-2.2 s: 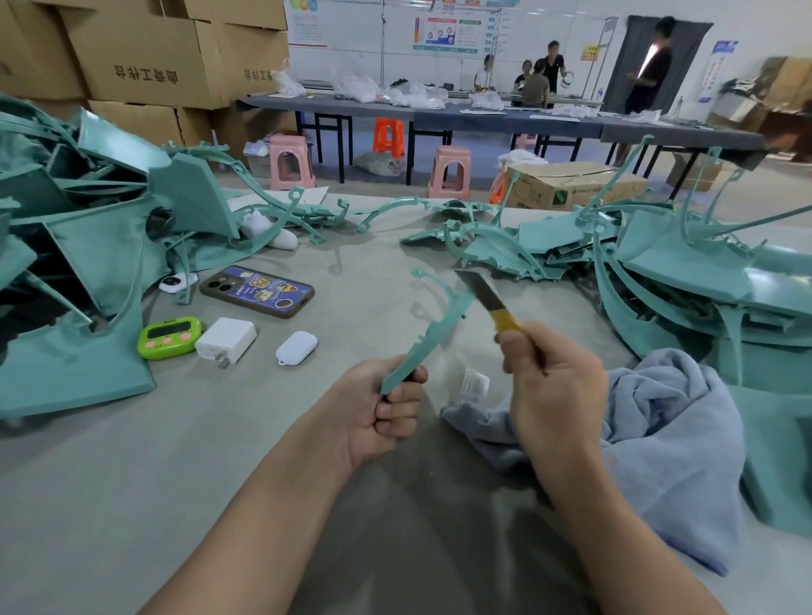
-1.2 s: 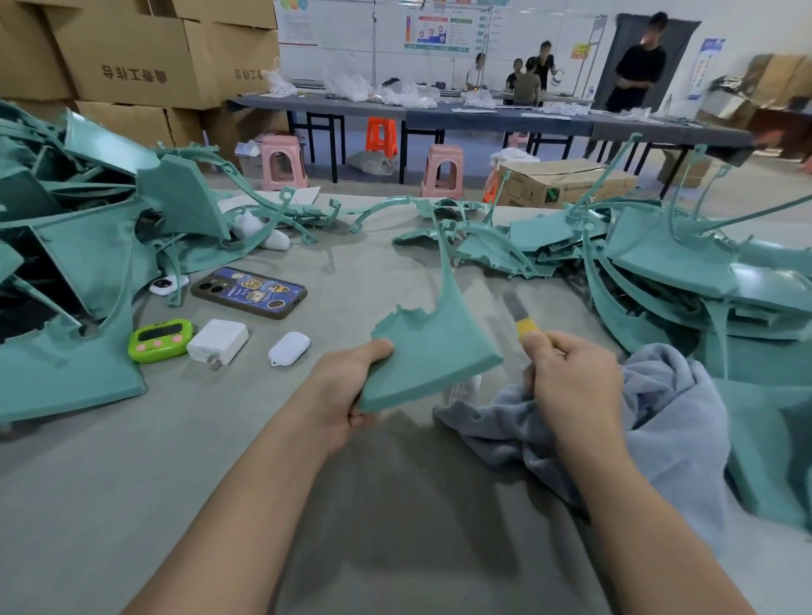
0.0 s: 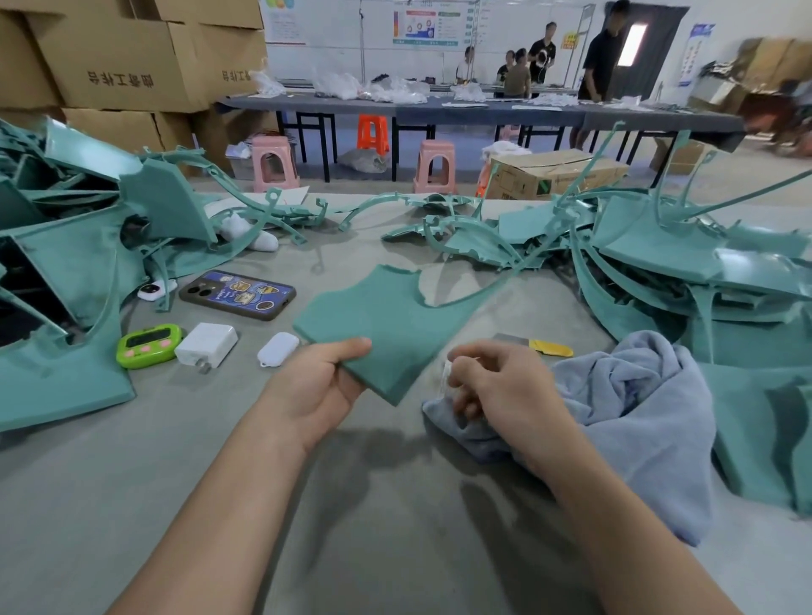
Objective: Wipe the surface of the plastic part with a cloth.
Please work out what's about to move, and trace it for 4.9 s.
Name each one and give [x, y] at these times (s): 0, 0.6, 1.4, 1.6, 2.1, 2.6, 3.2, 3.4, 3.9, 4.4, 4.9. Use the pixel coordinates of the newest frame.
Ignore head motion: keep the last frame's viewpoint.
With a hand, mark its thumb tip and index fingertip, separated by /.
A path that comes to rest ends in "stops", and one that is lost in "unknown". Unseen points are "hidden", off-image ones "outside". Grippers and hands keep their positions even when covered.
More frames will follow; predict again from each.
teal plastic panel with curved arm: [381, 323] [380, 320] [388, 311] [381, 308] [385, 307] [378, 309] [392, 321] [384, 312] [367, 321] [355, 340] [355, 336]
blue-gray cloth: [628, 418] [616, 414] [588, 413] [589, 414] [588, 414] [587, 414] [586, 417] [592, 417] [599, 418] stops
left hand: [372, 348]/[379, 318] [374, 376]/[389, 329] [376, 376]/[400, 347] [381, 379]/[401, 362] [374, 381]/[393, 361] [373, 379]/[383, 364] [385, 389]/[427, 332] [374, 385]/[390, 357] [350, 363]/[370, 308] [325, 340]/[334, 320] [325, 339]/[335, 319]
right hand: [459, 362]/[449, 375] [461, 358]/[481, 372] [389, 370]/[407, 380] [402, 339]/[416, 334] [394, 356]/[386, 330] [401, 363]/[393, 335] [418, 339]/[418, 337] [411, 348]/[417, 360] [467, 296]/[478, 310] [478, 293]/[482, 305] [445, 327]/[470, 349]

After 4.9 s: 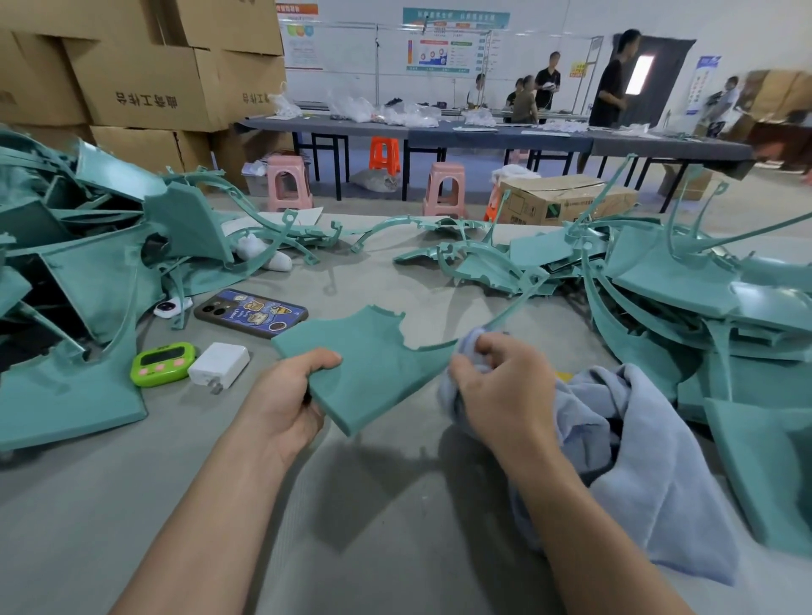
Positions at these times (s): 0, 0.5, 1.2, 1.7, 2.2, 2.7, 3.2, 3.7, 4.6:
teal plastic panel with curved arm: [368, 361] [394, 387] [397, 349] [363, 359] [395, 381] [406, 348] [399, 363] [421, 355] [394, 398]
left hand: [338, 364]/[348, 343] [390, 353]/[423, 353] [328, 324]/[393, 339] [292, 325]/[341, 323] [409, 361]/[427, 368] [355, 364]/[378, 364] [380, 355]/[402, 353] [356, 340]/[396, 362] [390, 359]/[413, 365]
right hand: [459, 356]/[484, 380] [414, 362]/[406, 347] [399, 424]/[364, 409] [446, 371]/[435, 378] [423, 370]/[404, 346] [377, 402]/[354, 389] [450, 356]/[456, 341] [382, 428]/[346, 384] [421, 377]/[391, 330]

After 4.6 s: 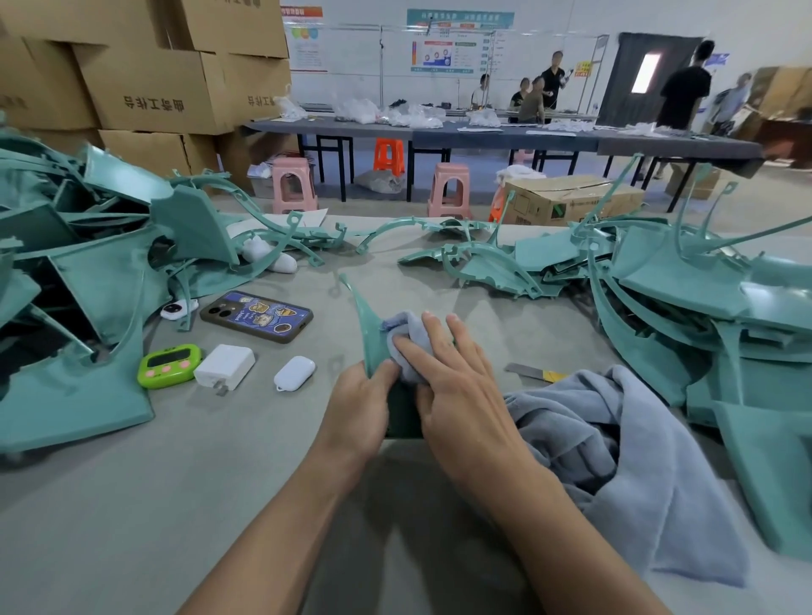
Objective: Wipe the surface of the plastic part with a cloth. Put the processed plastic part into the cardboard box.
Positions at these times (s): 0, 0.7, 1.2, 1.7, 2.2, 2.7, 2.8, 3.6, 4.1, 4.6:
teal plastic panel with curved arm: [398, 399] [414, 371] [450, 341] [422, 356] [391, 367] [366, 364] [393, 380] [424, 417] [475, 411] outside
blue-gray cloth: [618, 463] [626, 464] [632, 413] [597, 434] [635, 478] stops
left hand: [394, 361]/[417, 367] [402, 348]/[402, 322] [431, 359]/[435, 312] [413, 349]/[418, 317] [351, 355]/[364, 357] [313, 338]/[329, 350] [339, 336]/[347, 363] [394, 369]/[410, 373] [443, 429]/[453, 395] outside
right hand: [425, 379]/[395, 331] [434, 338]/[430, 306] [445, 216]/[425, 206] [441, 301]/[415, 285] [540, 372]/[539, 310] [448, 374]/[447, 340] [461, 363]/[433, 356] [452, 433]/[429, 407] [505, 418]/[485, 402] outside

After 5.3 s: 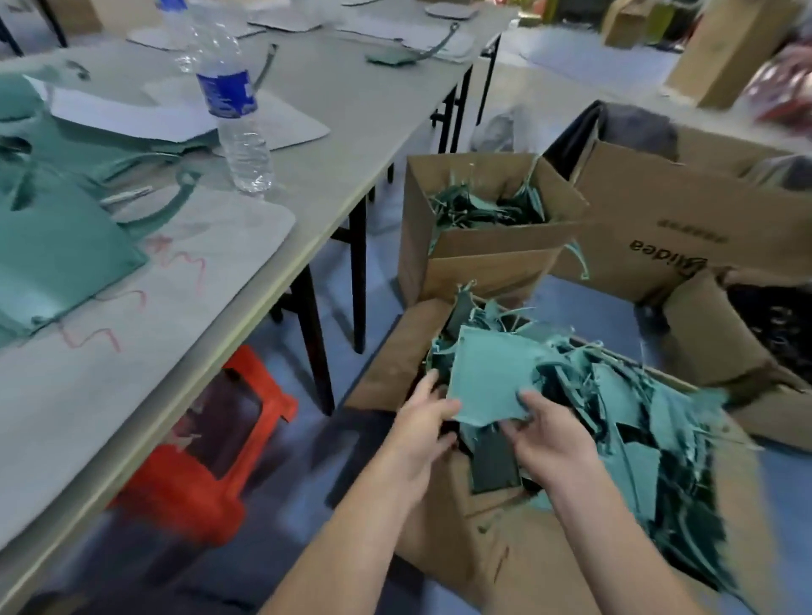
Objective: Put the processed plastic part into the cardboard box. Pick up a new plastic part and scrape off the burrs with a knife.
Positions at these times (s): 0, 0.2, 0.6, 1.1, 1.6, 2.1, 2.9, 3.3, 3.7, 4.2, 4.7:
teal plastic panel with curved arm: [492, 374] [511, 341] [511, 341] hidden hidden hidden hidden hidden hidden hidden hidden
left hand: [458, 405]/[438, 368] [464, 371]/[442, 355] [430, 417]/[414, 392] [242, 325]/[269, 298] outside outside outside unknown
right hand: [511, 393]/[503, 384] [498, 395]/[490, 403] [414, 469]/[407, 467] [252, 351]/[211, 318] outside outside unknown

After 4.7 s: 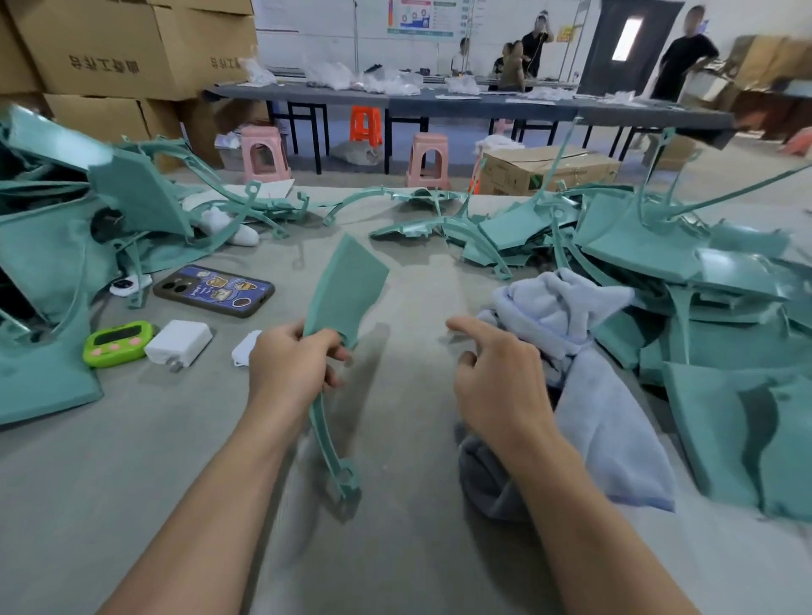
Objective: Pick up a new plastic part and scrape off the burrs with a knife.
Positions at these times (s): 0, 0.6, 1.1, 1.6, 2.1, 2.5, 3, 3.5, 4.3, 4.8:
yellow-handled knife: [457, 335] [482, 336] [492, 315] [514, 293] [514, 306] [493, 313] [471, 357] [488, 327] [494, 331] [480, 341]
teal plastic panel with curved arm: [345, 292] [354, 292] [370, 295] [364, 237] [426, 349] [418, 343] [400, 325] [413, 328] stops
left hand: [333, 344]/[338, 346] [334, 343]/[344, 345] [344, 343]/[354, 351] [333, 289]/[349, 302] [353, 359]/[386, 331] [405, 384]/[427, 361] [390, 363]/[407, 345] [404, 361]/[415, 345] [405, 356]/[410, 340] [402, 356]/[409, 338]
right hand: [473, 350]/[449, 324] [493, 349]/[481, 314] [512, 334]/[510, 340] [510, 322]/[510, 327] [504, 336]/[503, 337] [500, 340]/[498, 344] [484, 375]/[495, 375] [502, 357]/[509, 356] [507, 362]/[514, 354] [492, 376]/[503, 363]

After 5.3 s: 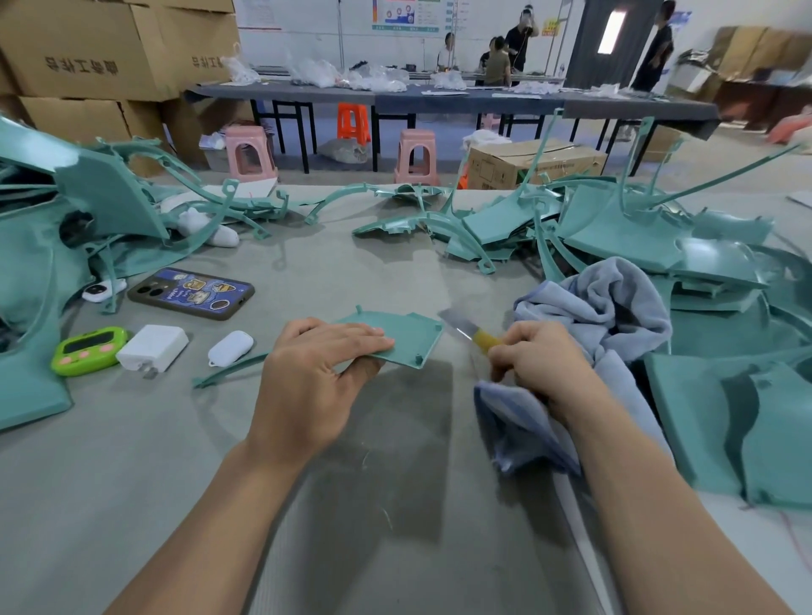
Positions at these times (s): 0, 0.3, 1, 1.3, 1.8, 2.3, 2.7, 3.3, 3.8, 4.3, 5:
yellow-handled knife: [477, 335] [464, 339] [466, 336] [455, 358] [466, 334] [500, 318] [472, 310] [472, 306] [450, 302] [486, 294] [464, 297]
teal plastic panel with curved arm: [400, 335] [400, 333] [398, 334] [396, 328] [395, 331] [409, 323] [420, 245] [319, 183] [356, 302] [389, 328] [401, 335]
left hand: [381, 355]/[388, 341] [383, 355]/[388, 343] [383, 355]/[388, 344] [378, 351]/[384, 336] [378, 348]/[384, 333] [389, 344]/[395, 331] [354, 278]/[369, 261] [271, 224]/[289, 205] [331, 338]/[337, 316] [351, 345]/[362, 367] [370, 356]/[389, 368]
right hand: [494, 368]/[494, 365] [483, 371]/[486, 366] [486, 368]/[485, 365] [470, 384]/[480, 370] [487, 368]/[492, 365] [516, 346]/[515, 347] [478, 335]/[480, 333] [474, 329]/[476, 328] [454, 327]/[460, 329] [487, 319]/[507, 320] [461, 325]/[482, 330]

